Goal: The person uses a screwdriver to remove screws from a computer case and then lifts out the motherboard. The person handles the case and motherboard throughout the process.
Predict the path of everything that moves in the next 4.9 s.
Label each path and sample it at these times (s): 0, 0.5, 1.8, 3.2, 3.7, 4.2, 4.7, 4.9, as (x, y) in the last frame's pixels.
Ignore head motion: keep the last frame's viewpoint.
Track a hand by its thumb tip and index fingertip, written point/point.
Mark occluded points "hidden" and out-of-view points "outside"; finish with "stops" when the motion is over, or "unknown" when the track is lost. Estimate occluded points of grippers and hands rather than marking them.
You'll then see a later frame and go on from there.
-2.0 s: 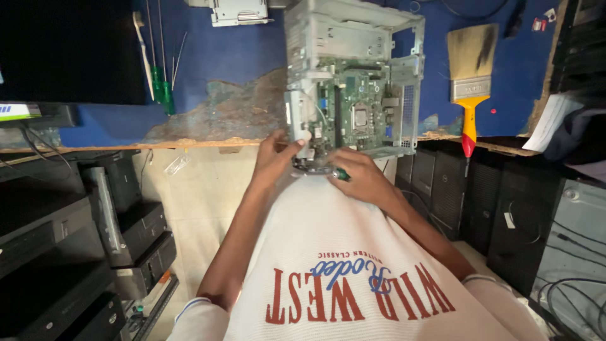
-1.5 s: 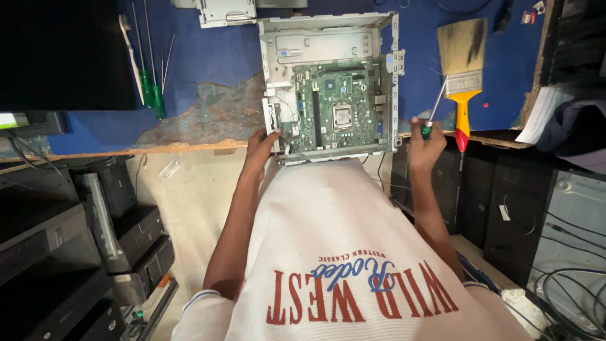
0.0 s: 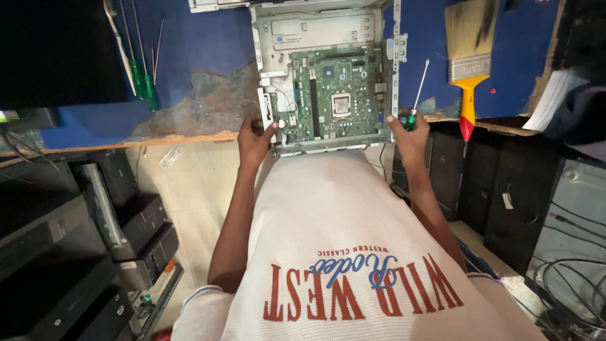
green-handled screwdriver: (416, 104) (408, 101) (406, 99) (402, 101) (403, 100) (406, 102) (407, 104) (409, 106)
left hand: (276, 125)/(264, 118) (275, 127)/(262, 116) (271, 125)/(261, 116) (368, 95)/(379, 81) (367, 96)/(378, 77) (366, 96)/(377, 78) (383, 101)/(380, 97) (395, 106)/(384, 96)
right hand: (389, 119)/(397, 117) (389, 121)/(392, 115) (387, 119)/(389, 117) (384, 115)/(387, 114) (384, 116)/(387, 116) (384, 116)/(390, 122) (387, 116)/(391, 116) (404, 111)/(394, 115)

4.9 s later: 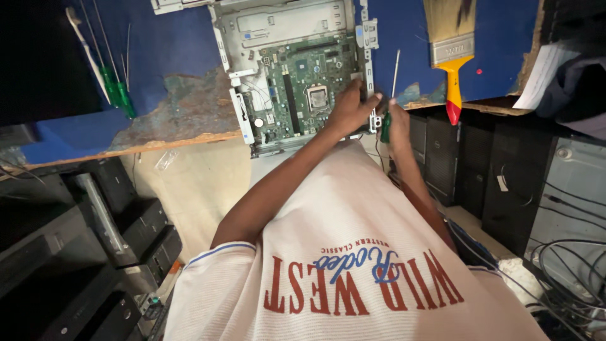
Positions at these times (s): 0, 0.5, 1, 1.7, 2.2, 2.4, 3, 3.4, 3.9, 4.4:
open metal computer case with green motherboard: (296, 76) (295, 77) (302, 77) (300, 76) (303, 74) (301, 73) (320, 76) (321, 82) (308, 91) (306, 90)
green-handled screwdriver: (392, 98) (415, 93) (295, 151) (100, 82) (101, 92) stops
left hand: (378, 99)/(368, 88) (373, 98)/(361, 83) (262, 114)/(265, 112) (119, 103)/(109, 78) (238, 115)/(235, 104) (249, 118)/(232, 100) (264, 125)/(264, 104) (269, 128)/(272, 108) (282, 117)/(275, 94) (349, 100)/(354, 83)
right hand: (390, 102)/(381, 107) (397, 107)/(403, 97) (300, 157)/(289, 142) (316, 127)/(318, 123) (366, 101)/(387, 79) (364, 106)/(368, 81) (380, 116)/(391, 62) (364, 126)/(391, 67) (348, 143)/(380, 84) (341, 149)/(385, 87)

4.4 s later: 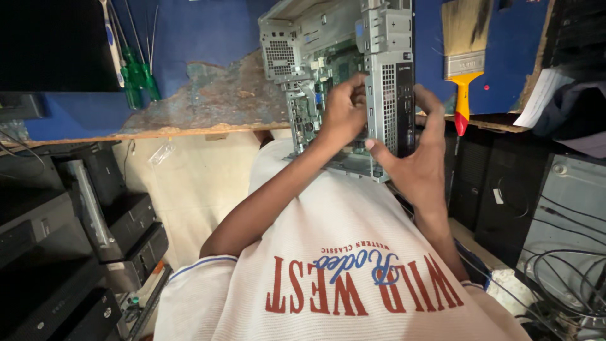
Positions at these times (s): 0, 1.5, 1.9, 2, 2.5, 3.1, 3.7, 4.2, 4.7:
open metal computer case with green motherboard: (343, 85) (341, 74) (330, 75) stops
left hand: (374, 101)/(381, 84) (272, 114)/(270, 110) (264, 123)/(263, 109) (265, 124)/(264, 111) (275, 112)/(253, 88) (272, 115)/(258, 90) (275, 111)/(258, 88) (266, 105)/(257, 88) (266, 106)/(257, 88)
right hand: (370, 145)/(420, 89) (405, 122)/(409, 92) (386, 121)/(389, 98) (386, 120)/(384, 102) (323, 95)/(325, 80) (317, 87)/(315, 78) (334, 64)/(339, 55) (330, 71)/(342, 52) (330, 68)/(341, 53)

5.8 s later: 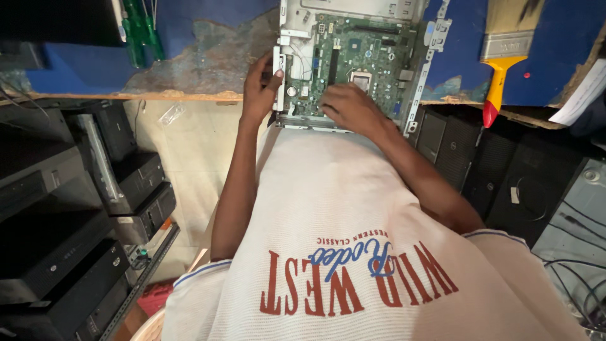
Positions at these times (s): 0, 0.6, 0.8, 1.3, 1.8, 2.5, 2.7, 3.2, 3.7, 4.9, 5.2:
open metal computer case with green motherboard: (354, 53) (343, 56) (341, 53) (337, 50) (337, 55) (339, 57) (338, 57) (338, 59) (336, 60) (335, 62) (326, 61)
right hand: (323, 111)/(323, 107) (298, 113)/(286, 111) (298, 110)/(290, 109) (296, 113)/(297, 111) (293, 113)/(288, 111) (289, 143)/(294, 123) (292, 143)/(301, 125) (299, 114)/(304, 110) (299, 67)/(310, 64) (297, 58)/(301, 63) (301, 60)/(299, 60)

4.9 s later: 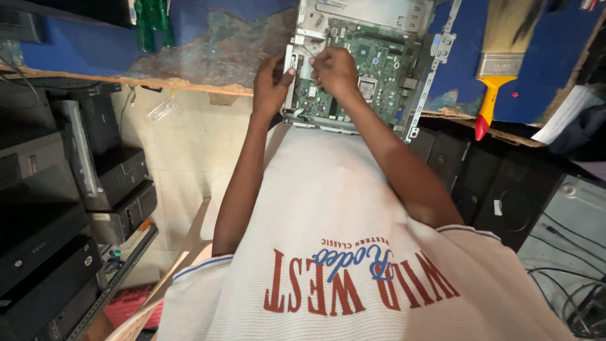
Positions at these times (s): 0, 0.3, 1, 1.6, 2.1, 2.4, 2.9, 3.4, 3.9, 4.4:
left hand: (293, 70)/(284, 51) (292, 72)/(283, 52) (297, 65)/(298, 50) (299, 72)/(300, 69) (292, 59)/(291, 55) (290, 53)/(287, 50) (289, 58)/(281, 44) (289, 66)/(282, 53) (277, 86)/(271, 75) (266, 91)/(265, 83)
right hand: (311, 59)/(314, 64) (313, 62)/(311, 61) (312, 53)/(312, 57) (340, 39)/(336, 50) (335, 30)/(337, 36) (301, 22)/(304, 22) (288, 29)/(285, 25) (291, 7)/(291, 7) outside (361, 25)/(365, 5)

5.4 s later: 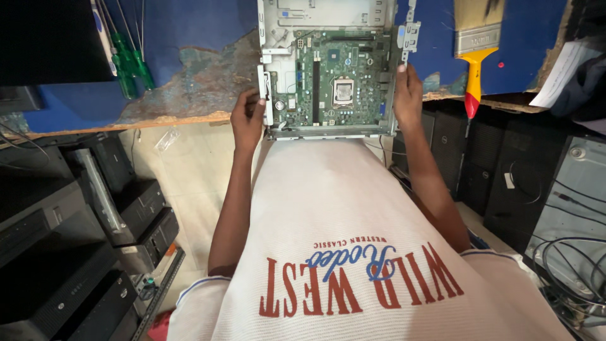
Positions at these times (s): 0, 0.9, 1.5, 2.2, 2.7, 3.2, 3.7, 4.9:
left hand: (263, 100)/(258, 91) (262, 99)/(258, 89) (274, 87)/(255, 74) (268, 82)/(243, 69) (268, 81)/(245, 71) (243, 84)/(243, 72) (234, 75)/(235, 63) (237, 66)/(243, 63)
right hand: (403, 66)/(400, 61) (397, 69)/(397, 64) (400, 93)/(403, 67) (410, 94)/(413, 75) (412, 94)/(412, 80) (411, 92)/(414, 67) (414, 97)/(429, 53) (408, 90)/(404, 66)

